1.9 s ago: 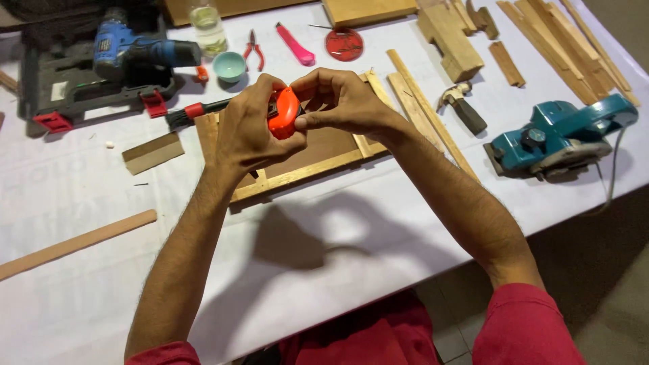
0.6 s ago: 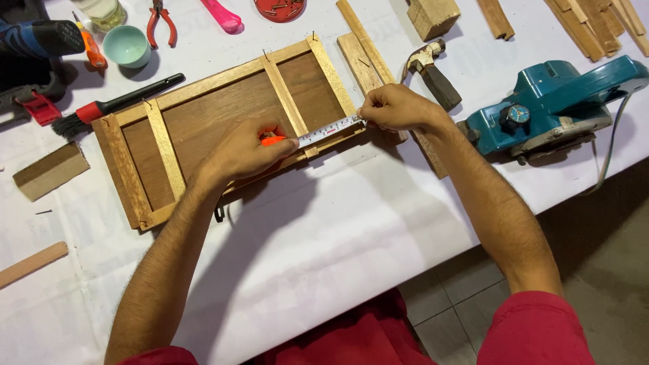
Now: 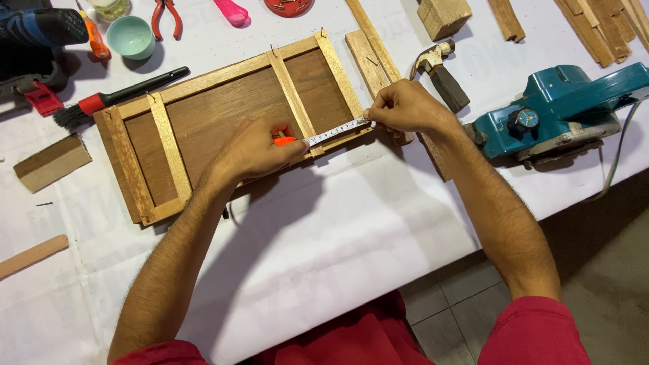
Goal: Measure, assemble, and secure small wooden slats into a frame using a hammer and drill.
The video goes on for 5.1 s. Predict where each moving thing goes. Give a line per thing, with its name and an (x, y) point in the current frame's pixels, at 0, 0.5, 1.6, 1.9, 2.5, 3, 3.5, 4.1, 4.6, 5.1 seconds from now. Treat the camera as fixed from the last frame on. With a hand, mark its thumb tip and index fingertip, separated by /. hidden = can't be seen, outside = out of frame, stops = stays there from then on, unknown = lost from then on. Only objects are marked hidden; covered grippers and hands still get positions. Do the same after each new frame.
orange tape measure: (284, 140) (282, 144) (281, 135) (294, 117) (255, 99) (122, 144) outside outside outside outside
left hand: (303, 149)/(293, 143) (299, 156)/(291, 141) (300, 145)/(290, 132) (313, 129)/(297, 121) (288, 104)/(276, 79) (163, 148)/(112, 118) outside outside outside outside
right hand: (373, 116)/(379, 121) (322, 173)/(310, 118) (334, 157)/(325, 120) (354, 129)/(356, 109) (391, 54)/(378, 52) (229, 79)/(229, 81) (19, 216)/(27, 167) outside outside (19, 177)/outside

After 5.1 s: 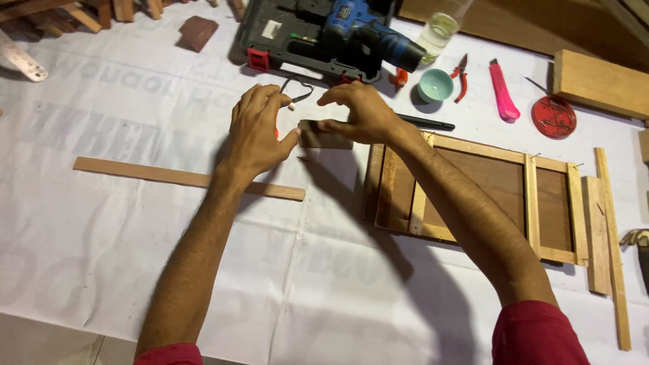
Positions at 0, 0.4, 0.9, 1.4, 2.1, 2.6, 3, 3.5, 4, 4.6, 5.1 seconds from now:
orange tape measure: (275, 133) (250, 122) stops
black brush with red collar: (416, 122) (398, 110) (400, 101) (531, 113) (600, 167) (515, 146) (566, 163) (571, 162) (534, 154) (569, 166) (540, 158)
left hand: (295, 133)/(287, 100) (370, 116)/(372, 93) (374, 107)/(383, 84) (463, 113)/(489, 80) (527, 174)/(552, 130) (479, 200)/(481, 139) (521, 210)/(532, 151) (511, 209)/(529, 147) (474, 212)/(488, 151) (508, 208)/(522, 158) (483, 206)/(491, 148)
right hand: (323, 127)/(317, 104) (410, 117)/(406, 104) (417, 118)/(415, 107) (575, 137)/(581, 122) (575, 161)/(557, 143) (493, 144)/(483, 134) (539, 160)/(529, 152) (540, 155)/(528, 144) (512, 148)/(499, 139) (543, 161)/(530, 156) (508, 149)/(495, 143)

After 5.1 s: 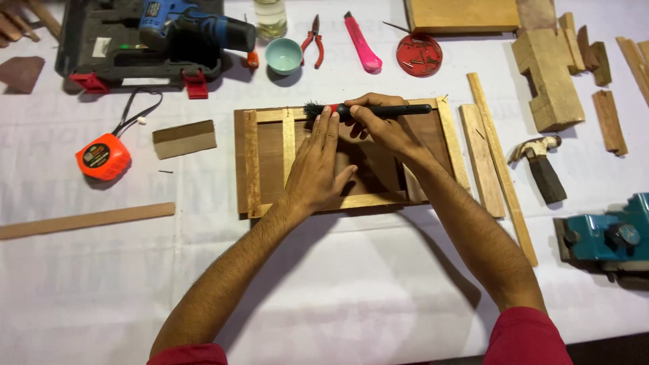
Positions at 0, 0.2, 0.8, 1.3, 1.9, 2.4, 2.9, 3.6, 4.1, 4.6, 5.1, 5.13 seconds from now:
black brush with red collar: (365, 111) (355, 112) (408, 101) (431, 113) (235, 145) (184, 103) (199, 95) (190, 96) stops
left hand: (354, 168)/(332, 113) (347, 167)/(327, 112) (388, 147)/(383, 96) (393, 159)/(396, 108) (218, 185)/(193, 157) (165, 119)/(150, 92) (186, 108)/(171, 76) (254, 98)/(239, 63) (357, 67)/(348, 48) (342, 66)/(347, 39) (349, 56)/(348, 38) (350, 54)/(349, 36)
right hand: (354, 109)/(345, 106) (345, 110)/(335, 106) (398, 98)/(391, 100) (414, 110)/(403, 114) (267, 118)/(265, 117) (228, 99)/(224, 89) (232, 89)/(231, 83) (330, 98)/(329, 84) (396, 79)/(398, 67) (351, 65)/(358, 45) (355, 61)/(356, 58) (357, 59)/(357, 59)

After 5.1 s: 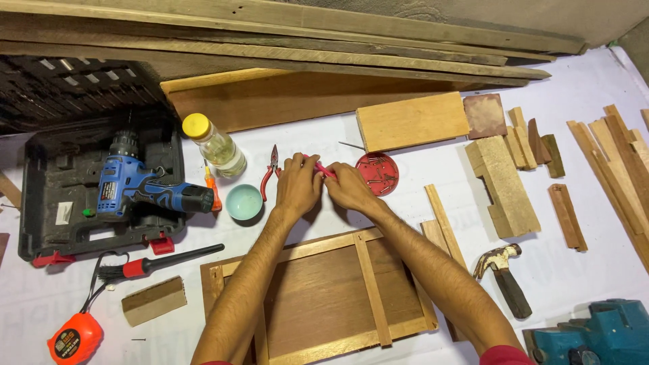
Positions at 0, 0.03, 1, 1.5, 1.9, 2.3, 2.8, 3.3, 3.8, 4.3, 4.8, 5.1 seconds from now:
pink utility knife: (321, 169) (322, 169) (415, 295) outside (423, 351) (408, 334) (426, 325) (414, 297) (407, 259) (412, 291) (413, 309) (405, 276)
left hand: (320, 176)/(317, 158) (321, 176)/(318, 157) (418, 308)/(429, 254) outside/(469, 331) outside/(444, 333) (425, 356)/(423, 321) (430, 344)/(415, 308) (406, 308)/(400, 291) (400, 271)/(392, 256) (406, 303)/(397, 285) (407, 322)/(396, 308) (397, 287)/(388, 273)
right hand: (328, 179)/(329, 171) (329, 178)/(329, 173) (423, 302)/(399, 303) outside outside outside/(398, 352) (468, 345)/(475, 321) (427, 351)/(430, 299) (421, 307)/(422, 258) (427, 338)/(428, 287) (429, 361)/(430, 306) (421, 327)/(423, 274)

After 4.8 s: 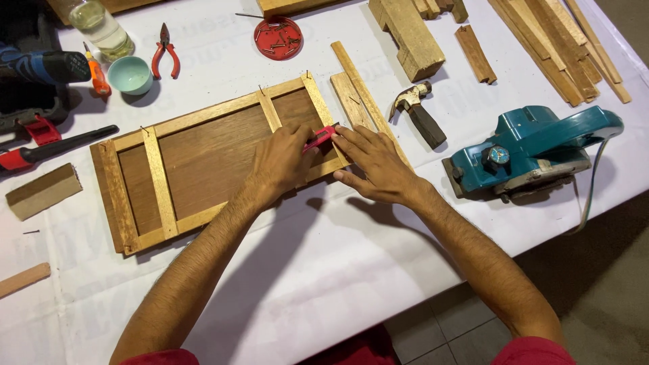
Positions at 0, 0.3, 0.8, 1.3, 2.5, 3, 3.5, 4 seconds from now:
pink utility knife: (318, 138) (312, 118) (307, 104) (320, 144) (306, 97) (316, 124) (323, 142) (297, 103)
left hand: (317, 153)/(306, 144) (308, 130)/(300, 121) (306, 117)/(295, 109) (319, 159)/(307, 151) (304, 109)/(297, 101) (314, 138)/(306, 127) (318, 155)/(314, 141) (302, 142)/(274, 123)
right hand: (336, 177)/(335, 136) (331, 158)/(330, 117) (324, 137)/(322, 98) (344, 181)/(339, 139) (326, 131)/(321, 89) (336, 156)/(333, 117) (347, 172)/(347, 132) (300, 109)/(284, 108)

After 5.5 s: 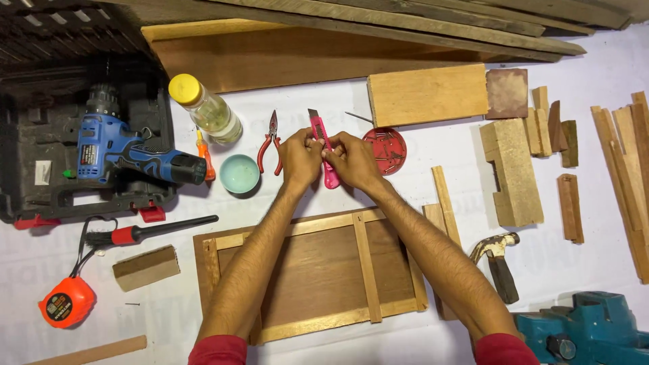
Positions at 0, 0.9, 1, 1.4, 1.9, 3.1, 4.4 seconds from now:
pink utility knife: (323, 148) (322, 126) stops
claw hammer with dark handle: (498, 266) (498, 266) (498, 266) (498, 266) (524, 250) (498, 246) (452, 200)
left hand: (321, 140)/(315, 131) (356, 188)/(351, 186) (382, 209)/(376, 207) (507, 283)/(496, 273) (506, 255)/(501, 230) (410, 247)/(408, 223) (405, 253)/(409, 215)
right hand: (324, 153)/(330, 144) (379, 193)/(383, 178) (413, 219)/(416, 203) (527, 287)/(536, 269) (514, 270)/(534, 261) (485, 263)/(493, 248) (446, 216)/(448, 208)

